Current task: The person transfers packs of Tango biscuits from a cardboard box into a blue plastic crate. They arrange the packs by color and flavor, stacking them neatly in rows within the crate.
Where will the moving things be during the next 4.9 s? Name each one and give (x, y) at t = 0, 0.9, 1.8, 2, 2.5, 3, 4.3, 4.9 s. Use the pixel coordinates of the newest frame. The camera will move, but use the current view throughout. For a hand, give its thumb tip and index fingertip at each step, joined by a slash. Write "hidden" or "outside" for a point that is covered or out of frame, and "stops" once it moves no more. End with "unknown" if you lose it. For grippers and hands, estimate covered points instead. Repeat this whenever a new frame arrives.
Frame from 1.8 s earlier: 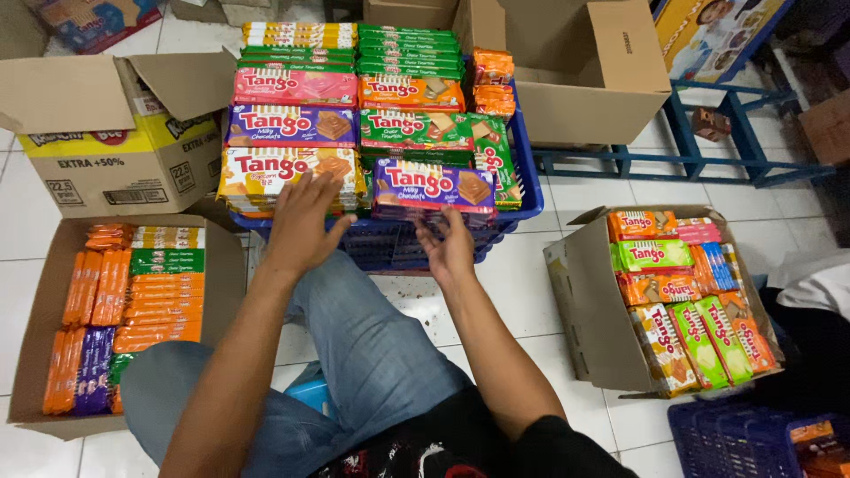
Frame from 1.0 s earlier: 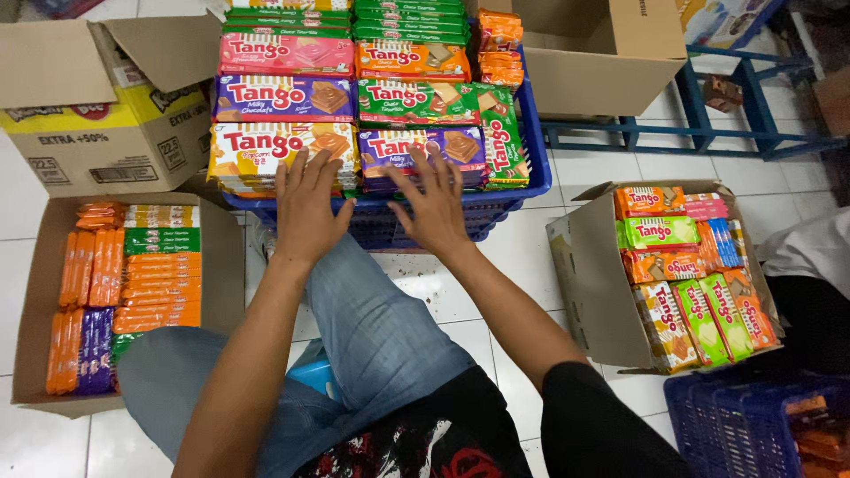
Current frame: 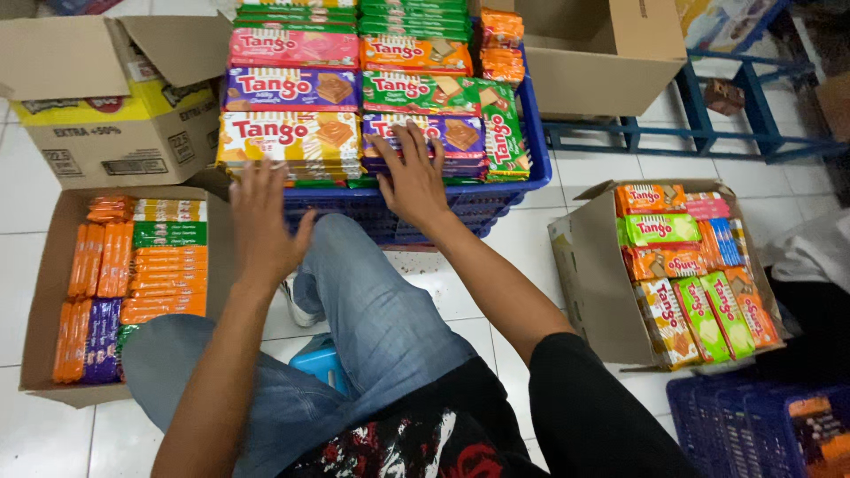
orange Tango pack stack: (110, 208) (110, 208) (101, 205) (106, 207) (63, 192) outside (524, 111) (517, 117)
left hand: (310, 219)/(285, 171) (143, 323)/(163, 320) (129, 206)/(80, 205) (139, 208)/(88, 204) (92, 198)/(40, 192) outside (454, 160)/(436, 118) (447, 163)/(433, 119)
right hand: (380, 183)/(372, 146) (135, 333)/(135, 328) (163, 302)/(158, 301) (167, 294)/(167, 299) (165, 295)/(163, 295) (155, 276)/(156, 269) (527, 114)/(530, 114) (503, 118)/(522, 103)

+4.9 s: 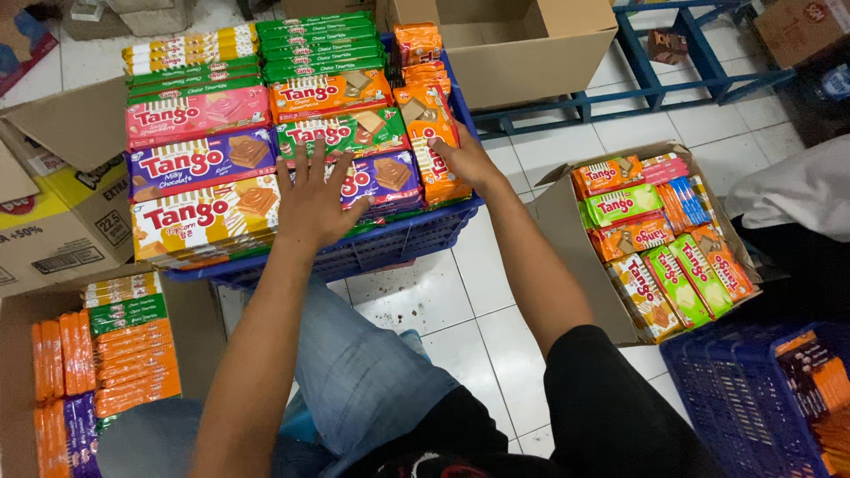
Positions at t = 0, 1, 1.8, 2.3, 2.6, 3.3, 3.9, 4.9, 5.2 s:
orange Tango pack stack: (136, 454) (136, 454) (136, 454) (136, 454) (136, 454) (168, 438) (184, 435) (109, 463) (41, 461)
left hand: (372, 205)/(349, 161) (137, 402)/(118, 411) (132, 420)/(125, 419) (87, 429)/(119, 410) (109, 448)/(141, 436) (104, 459)/(87, 460) (127, 436)/(116, 448) (80, 474)/outside outside
right hand: (416, 152)/(436, 127) (415, 160)/(438, 128) (245, 389)/(253, 372) (146, 392)/(152, 378) (61, 458)/(82, 447) (73, 452)/(81, 446) (85, 443)/(93, 437) (101, 427)/(107, 416) (85, 430)/(34, 410)

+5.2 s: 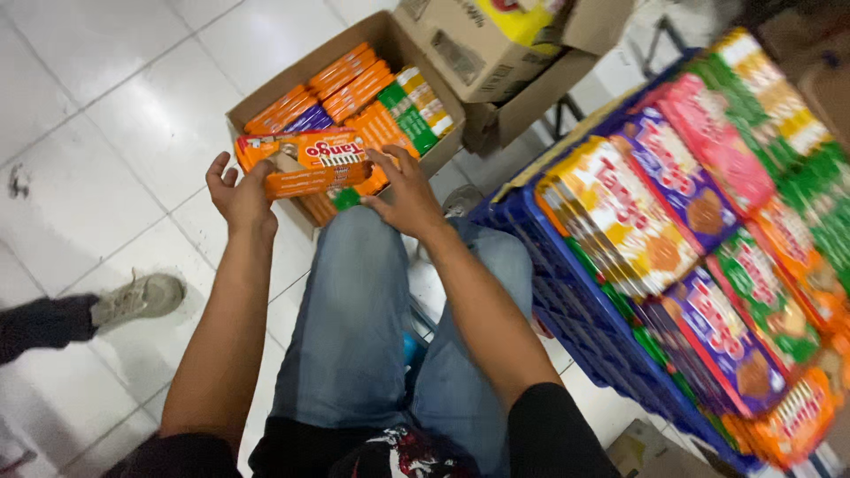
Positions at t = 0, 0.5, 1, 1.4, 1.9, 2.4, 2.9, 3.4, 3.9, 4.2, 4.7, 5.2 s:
orange Tango pack stack: (304, 162) (474, 220) (684, 357) (832, 362) outside outside outside outside stops
left hand: (276, 171)/(226, 162) (448, 270)/(393, 222) outside/(598, 374) (762, 462)/(778, 396) outside outside outside outside outside outside (742, 406)/(783, 369) (417, 319)/(429, 292)
right hand: (363, 206)/(367, 158) (512, 255)/(502, 244) (734, 454)/(737, 393) outside outside outside outside outside (832, 420)/outside (845, 425)/outside (829, 431)/outside (678, 393)/(719, 380)

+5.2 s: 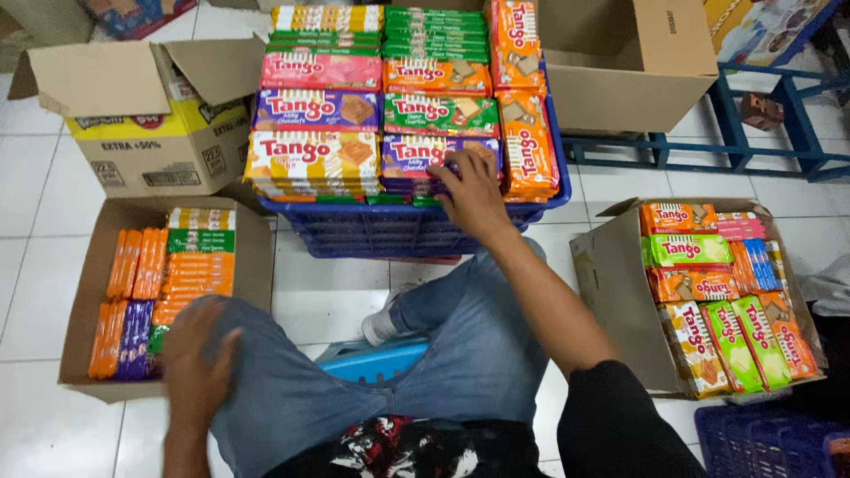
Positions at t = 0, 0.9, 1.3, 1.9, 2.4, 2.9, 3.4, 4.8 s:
green Tango pack stack: (158, 340) (158, 340) (158, 340) (158, 340) (158, 340) (188, 335) (158, 335) (285, 182)
left hand: (241, 341)/(226, 316) (181, 390)/(149, 372) (307, 321)/(301, 304) (294, 285)/(289, 271) (213, 335)/(208, 328) (200, 318)/(199, 343) (168, 318)/(176, 335) (213, 228)/(229, 203)
right hand: (440, 204)/(433, 174) (425, 210)/(408, 176) (420, 210)/(386, 171) (355, 216)/(349, 191) (218, 290)/(201, 286) (199, 286)/(185, 282) (195, 290)/(185, 283) (309, 207)/(322, 187)

